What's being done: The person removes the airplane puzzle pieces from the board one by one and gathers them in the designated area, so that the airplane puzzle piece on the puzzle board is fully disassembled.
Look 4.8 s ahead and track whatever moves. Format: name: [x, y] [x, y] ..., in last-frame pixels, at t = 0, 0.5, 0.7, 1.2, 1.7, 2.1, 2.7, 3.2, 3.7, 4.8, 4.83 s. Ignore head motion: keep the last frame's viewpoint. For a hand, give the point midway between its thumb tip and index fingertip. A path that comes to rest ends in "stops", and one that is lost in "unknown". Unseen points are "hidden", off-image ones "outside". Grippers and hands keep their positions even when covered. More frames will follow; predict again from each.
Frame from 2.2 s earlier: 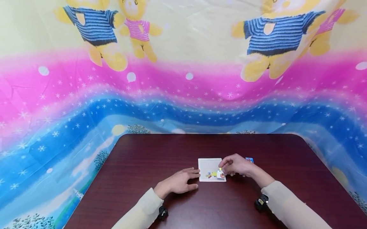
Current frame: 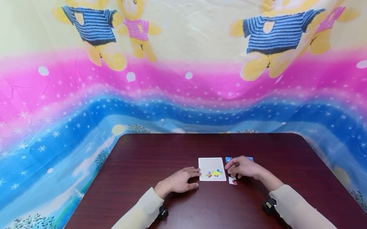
yellow and white puzzle edge piece: [211, 174] [211, 174] [211, 174] [211, 174] [211, 174] [212, 174] [212, 174] [212, 174] [214, 173] [232, 175] [233, 175]
right hand: [229, 171] [222, 171] [219, 171] [215, 171] [215, 172] [215, 172] [214, 171] [213, 171] [216, 170] [234, 171] [235, 171]

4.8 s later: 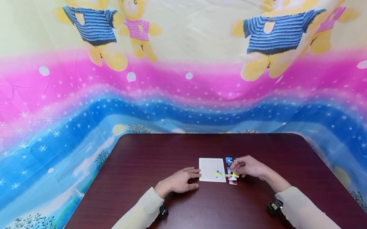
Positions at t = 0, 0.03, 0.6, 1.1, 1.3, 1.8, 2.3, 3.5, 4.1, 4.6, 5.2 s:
yellow and white puzzle edge piece: [232, 175] [233, 175] [242, 178] [244, 180] stops
right hand: [235, 172] [235, 172] [243, 173] [246, 175] [246, 176] [246, 175] [242, 172] [223, 171] stops

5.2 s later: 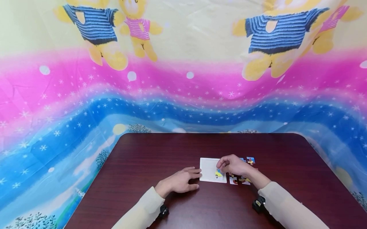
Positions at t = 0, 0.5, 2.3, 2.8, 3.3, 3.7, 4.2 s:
yellow, blue and white puzzle corner piece: [219, 174] [219, 174] [251, 177] [255, 179] [257, 180] [257, 181] hidden
right hand: [221, 171] [221, 172] [252, 172] [257, 174] stops

